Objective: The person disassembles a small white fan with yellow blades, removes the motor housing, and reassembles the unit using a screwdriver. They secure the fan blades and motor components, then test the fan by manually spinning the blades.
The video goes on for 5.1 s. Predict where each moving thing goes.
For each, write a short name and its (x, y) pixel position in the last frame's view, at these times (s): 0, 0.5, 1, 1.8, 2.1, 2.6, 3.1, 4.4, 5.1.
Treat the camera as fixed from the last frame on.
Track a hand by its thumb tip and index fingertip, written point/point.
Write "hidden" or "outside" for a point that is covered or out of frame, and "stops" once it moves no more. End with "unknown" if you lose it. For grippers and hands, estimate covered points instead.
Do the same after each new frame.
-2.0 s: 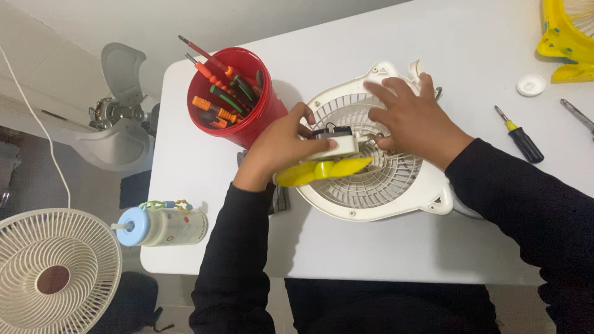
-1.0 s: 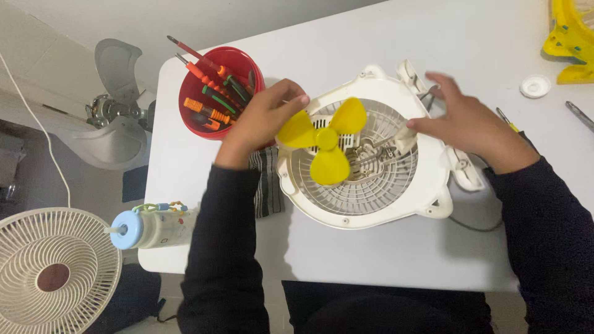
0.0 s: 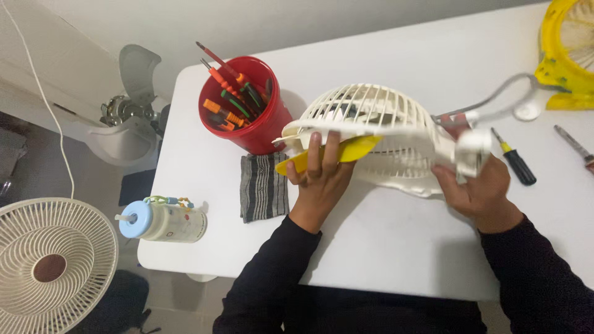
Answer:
white fan housing: (381, 139) (363, 169) (397, 126) (375, 140) (389, 140) hidden hidden (368, 133) (353, 129)
fan motor with yellow blades: (329, 148) (337, 178) (337, 116) (349, 112) (353, 110) hidden hidden (329, 108) (322, 103)
gray power cord: (501, 90) (517, 204) (442, 225) (450, 263) (460, 267) hidden hidden (420, 237) (391, 222)
left hand: (354, 150)/(348, 142) (348, 141)/(341, 129) (356, 135)/(362, 126) (376, 222)/(381, 210) (380, 249)/(386, 245) (259, 189)/(250, 177) (256, 180)/(249, 170) (360, 180)/(364, 169) (336, 173)/(339, 159)
right hand: (437, 169)/(452, 130) (435, 199)/(444, 188) (458, 132)/(456, 119) (440, 144)/(431, 134) (441, 143)/(430, 139) unknown

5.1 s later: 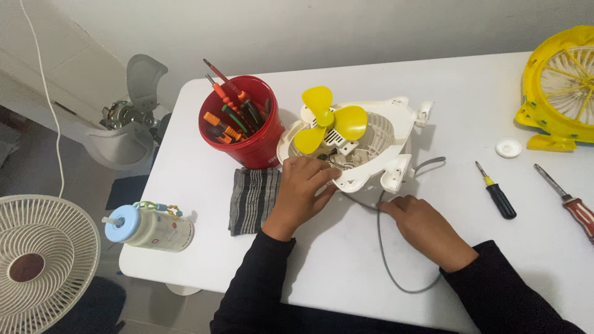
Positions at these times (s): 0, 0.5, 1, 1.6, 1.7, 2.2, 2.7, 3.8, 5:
white fan housing: (353, 147) (348, 154) (350, 174) (343, 183) (343, 183) (343, 183) (340, 182) (341, 200) (356, 197)
fan motor with yellow blades: (326, 120) (326, 123) (331, 135) (326, 146) (325, 145) (326, 145) (326, 145) (316, 170) (341, 170)
gray power cord: (382, 241) (458, 228) (489, 183) (450, 120) (445, 127) (441, 142) (464, 117) stops
left hand: (333, 188)/(337, 174) (322, 199)/(326, 183) (323, 224)/(327, 207) (318, 235)/(310, 221) (317, 235)/(310, 221) (318, 234)/(309, 220) (320, 235)/(321, 226) (349, 269)/(356, 252) (343, 258)/(346, 251)
right hand: (401, 219)/(385, 207) (492, 255)/(503, 251) (582, 121)/(570, 143) (438, 91)/(434, 115) (432, 108)/(431, 118) (458, 131)/(460, 114) (399, 161)/(394, 151) (329, 155)/(312, 123) (354, 166)/(360, 149)

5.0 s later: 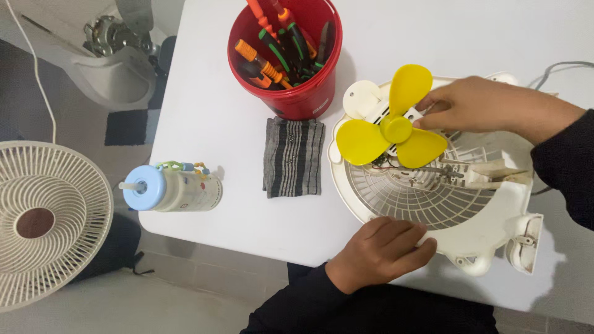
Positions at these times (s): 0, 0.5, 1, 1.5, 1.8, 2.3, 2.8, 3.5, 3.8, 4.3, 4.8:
white fan housing: (429, 169) (429, 167) (431, 168) (429, 168) (428, 169) (426, 165) (422, 166) (418, 153) (418, 158) (415, 156) (435, 152)
fan motor with yellow blades: (396, 129) (401, 130) (400, 133) (394, 133) (394, 136) (389, 136) (391, 119) (388, 121) (390, 119) (403, 126) (417, 131)
left hand: (419, 245)/(430, 241) (424, 246)/(429, 241) (421, 245)/(428, 241) (419, 245)/(423, 242) (413, 245)/(422, 241) (410, 241)/(420, 238) (440, 267)/(420, 208) (463, 278)/(432, 177) (466, 265)/(430, 178) (442, 260)/(431, 177) (430, 263)/(423, 202)
right hand: (419, 127)/(422, 103) (416, 128)/(413, 112) (415, 135)/(409, 115) (410, 137)/(397, 115) (409, 138)/(398, 121) (407, 136)/(398, 117) (412, 127)/(398, 108) (411, 129)/(396, 106) (410, 127)/(394, 110) (429, 133)/(411, 120) (438, 138)/(433, 132)

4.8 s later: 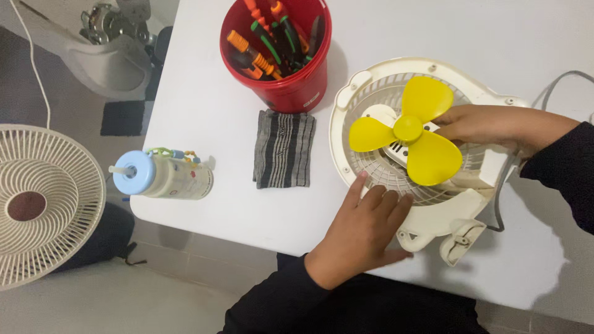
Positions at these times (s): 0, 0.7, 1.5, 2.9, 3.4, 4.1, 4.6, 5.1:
white fan housing: (422, 148) (428, 141) (425, 145) (419, 150) (429, 149) (422, 147) (421, 149) (404, 125)
fan motor with yellow blades: (407, 129) (410, 135) (410, 143) (410, 139) (418, 136) (413, 133) (410, 137) (402, 113)
left hand: (412, 255)/(407, 196) (396, 215)/(405, 195) (396, 219)/(410, 194) (418, 158)/(423, 112) (415, 171)/(385, 133) (398, 163)/(402, 118) (434, 271)/(438, 232) (336, 195)/(349, 174)
right hand: (426, 136)/(423, 131) (425, 140)/(428, 130) (429, 138)/(427, 124) (450, 121)/(444, 116) (433, 157)/(441, 135) (418, 177)/(437, 137) (517, 156)/(529, 129) (469, 188)/(477, 179)

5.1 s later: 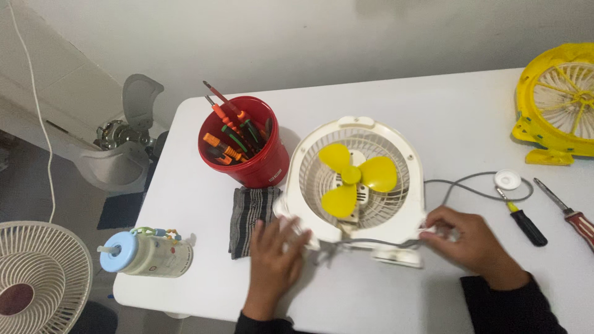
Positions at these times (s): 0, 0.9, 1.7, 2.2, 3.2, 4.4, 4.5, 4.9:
white fan housing: (355, 186) (351, 176) (349, 179) (350, 181) (351, 178) (361, 196) (365, 198) (370, 198)
fan motor with yellow blades: (351, 176) (349, 168) (349, 169) (349, 169) (349, 168) (363, 184) (365, 186) (371, 189)
gray power cord: (464, 180) (464, 180) (464, 180) (432, 224) (511, 224) stops
round white plastic cap: (508, 180) (501, 203) (499, 198) (497, 198) (493, 192) (491, 189) (494, 185) (496, 172)
left hand: (300, 251)/(308, 231) (394, 274)/(395, 242) (374, 279)/(371, 248) (387, 303)/(394, 295) (364, 251)/(368, 232) (308, 239)/(331, 255) (305, 238)/(328, 255) (303, 234)/(327, 254)
right hand: (420, 237)/(427, 227) (489, 211)/(500, 195) (491, 210)/(500, 190) (490, 210)/(496, 189) (482, 202)/(500, 188) (482, 197)/(496, 184) (486, 193)/(498, 180) (492, 182)/(502, 165)

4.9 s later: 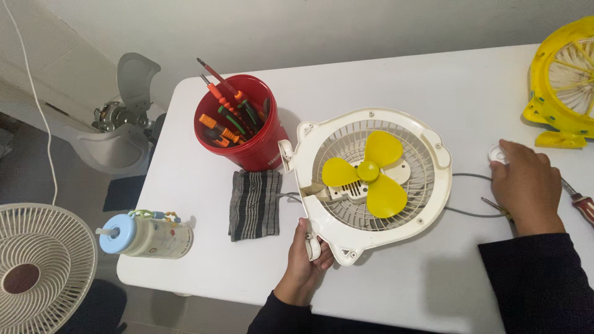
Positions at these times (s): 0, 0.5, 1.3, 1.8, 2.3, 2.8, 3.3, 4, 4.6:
black and yellow screwdriver: (503, 212) (503, 212) (522, 220) (508, 164) (499, 131) (493, 110) (479, 137) (375, 172) (365, 167)
left hand: (300, 217)/(324, 238) (299, 216)/(325, 236) (304, 219)/(327, 228) (314, 228)/(326, 229) (366, 275)/(352, 244) (469, 304)/(474, 295) (373, 251)/(377, 232) (383, 234)/(364, 195) (380, 233)/(364, 195)
right hand: (494, 165)/(505, 148) (512, 215)/(535, 200) (519, 237)/(528, 225) (567, 227)/(573, 218) unknown

